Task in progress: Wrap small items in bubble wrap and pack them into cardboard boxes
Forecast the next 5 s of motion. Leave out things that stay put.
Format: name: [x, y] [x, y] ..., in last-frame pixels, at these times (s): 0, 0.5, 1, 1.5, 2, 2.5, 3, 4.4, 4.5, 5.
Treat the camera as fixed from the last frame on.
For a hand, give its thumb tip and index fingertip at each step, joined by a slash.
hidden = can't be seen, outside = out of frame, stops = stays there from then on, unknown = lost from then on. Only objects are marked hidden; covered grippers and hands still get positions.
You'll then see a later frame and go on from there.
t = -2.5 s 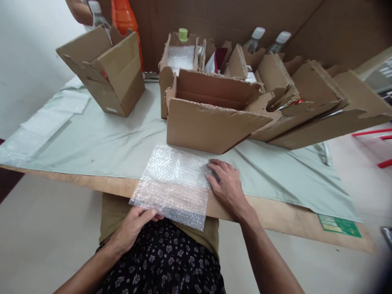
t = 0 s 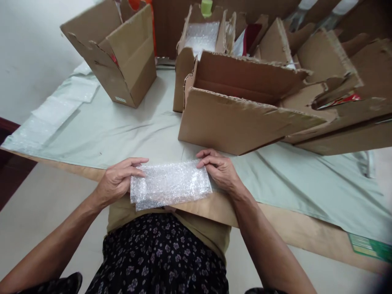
square bubble wrap sheet: [171, 184] [172, 187] [173, 189] [177, 190] [178, 192] [182, 188] [187, 180] [191, 182] stops
left hand: [135, 173]/[145, 178] [134, 184]/[145, 186] [148, 179]/[144, 183] [153, 190]/[158, 172] [156, 190]/[161, 174] [158, 190]/[162, 176] [162, 193]/[163, 178] [170, 200]/[178, 201] [170, 200]/[177, 201] [174, 197]/[179, 200]
right hand: [205, 164]/[198, 170] [207, 166]/[195, 169] [192, 164]/[192, 159] [198, 155]/[196, 149] [194, 172]/[192, 160] [168, 222]/[168, 192] [175, 214]/[164, 196] [191, 214]/[188, 212] [194, 211]/[189, 210] [194, 211]/[193, 207]

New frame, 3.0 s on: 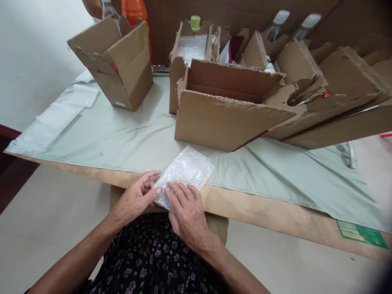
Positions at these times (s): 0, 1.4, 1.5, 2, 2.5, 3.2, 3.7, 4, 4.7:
left hand: [161, 187]/[162, 175] [168, 194]/[176, 195] [169, 194]/[176, 195] [172, 191]/[177, 194] [172, 185]/[176, 184] [172, 184]/[177, 182] [171, 186]/[177, 185] [172, 185]/[176, 185] [174, 181]/[181, 178]
right hand: [174, 208]/[163, 191] [189, 206]/[186, 204] [191, 203]/[187, 202] [192, 202]/[190, 199] [197, 195]/[195, 196] [197, 193]/[194, 189] [194, 189]/[189, 180] [188, 185]/[186, 187] [197, 201]/[193, 194]

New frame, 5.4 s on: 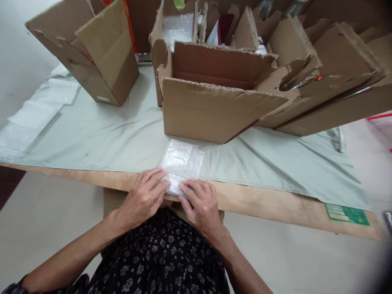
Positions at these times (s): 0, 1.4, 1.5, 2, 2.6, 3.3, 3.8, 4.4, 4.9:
square bubble wrap sheet: [181, 167] [181, 167] [180, 167] [180, 168] [181, 167] [180, 169] [176, 151] [183, 162] [219, 124]
left hand: [162, 188]/[172, 185] [163, 184]/[170, 181] [163, 182]/[170, 180] [163, 180]/[172, 173] [167, 171]/[170, 165] [165, 175]/[173, 165] [168, 156]/[164, 140] [180, 169]/[181, 157] [195, 162]/[196, 146]
right hand: [182, 193]/[178, 187] [186, 191]/[183, 191] [186, 189]/[183, 186] [189, 191]/[193, 174] [200, 181]/[203, 169] [196, 176]/[191, 168] [190, 160]/[184, 151] [187, 182]/[190, 155] unknown

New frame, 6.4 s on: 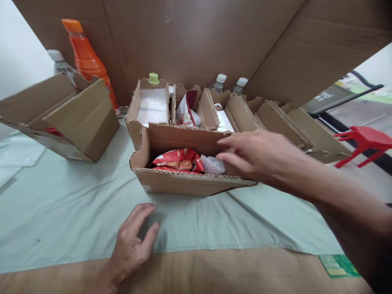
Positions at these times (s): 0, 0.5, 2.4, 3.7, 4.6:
open cardboard box with red snack packets: [191, 165] [189, 167] [107, 164] [107, 121] [107, 121]
left hand: [152, 220]/[157, 210] [160, 192]/[151, 171] [63, 192]/[84, 169] [113, 179]/[112, 164] [74, 193]/[78, 181]

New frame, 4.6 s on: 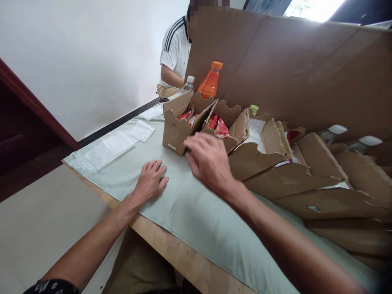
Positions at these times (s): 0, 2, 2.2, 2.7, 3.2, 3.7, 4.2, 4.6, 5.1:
open taped cardboard box: [184, 121] hidden hidden [279, 197] stops
narrow bubble wrap strip: [113, 145] [113, 145] [116, 142] [131, 143] [221, 251] [227, 261] [249, 265] [256, 273] [244, 267]
left hand: [165, 177]/[167, 169] [160, 166]/[163, 159] [123, 149]/[119, 143] [127, 150]/[131, 147] outside outside outside outside [205, 261]/[224, 257]

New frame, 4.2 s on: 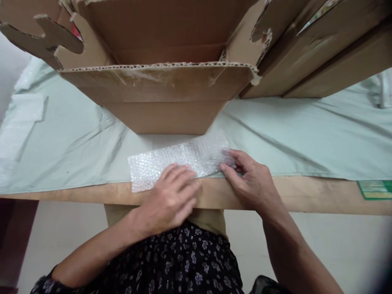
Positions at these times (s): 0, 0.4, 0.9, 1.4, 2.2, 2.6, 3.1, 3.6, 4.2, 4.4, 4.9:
narrow bubble wrap strip: [179, 161] [178, 165] [176, 167] [179, 169] [174, 193] [174, 191] [178, 187] [170, 187] [170, 184] [170, 182] [167, 183]
left hand: [195, 201]/[202, 190] [173, 185]/[186, 176] [138, 182]/[146, 170] [147, 186]/[153, 179] [140, 164]/[156, 157] [167, 186]/[173, 175] [166, 182]/[179, 173] [161, 180]/[173, 170] [171, 203]/[176, 189] [168, 200]/[173, 193] [163, 182]/[165, 177]
right hand: [222, 163]/[220, 151] [231, 170]/[228, 156] [236, 175]/[232, 170] [227, 177]/[220, 170] [185, 232]/[178, 218] [195, 225]/[185, 215] [188, 235]/[183, 229] [193, 218]/[189, 174] [189, 204]/[182, 192] [189, 194]/[183, 190] [188, 192]/[188, 184]

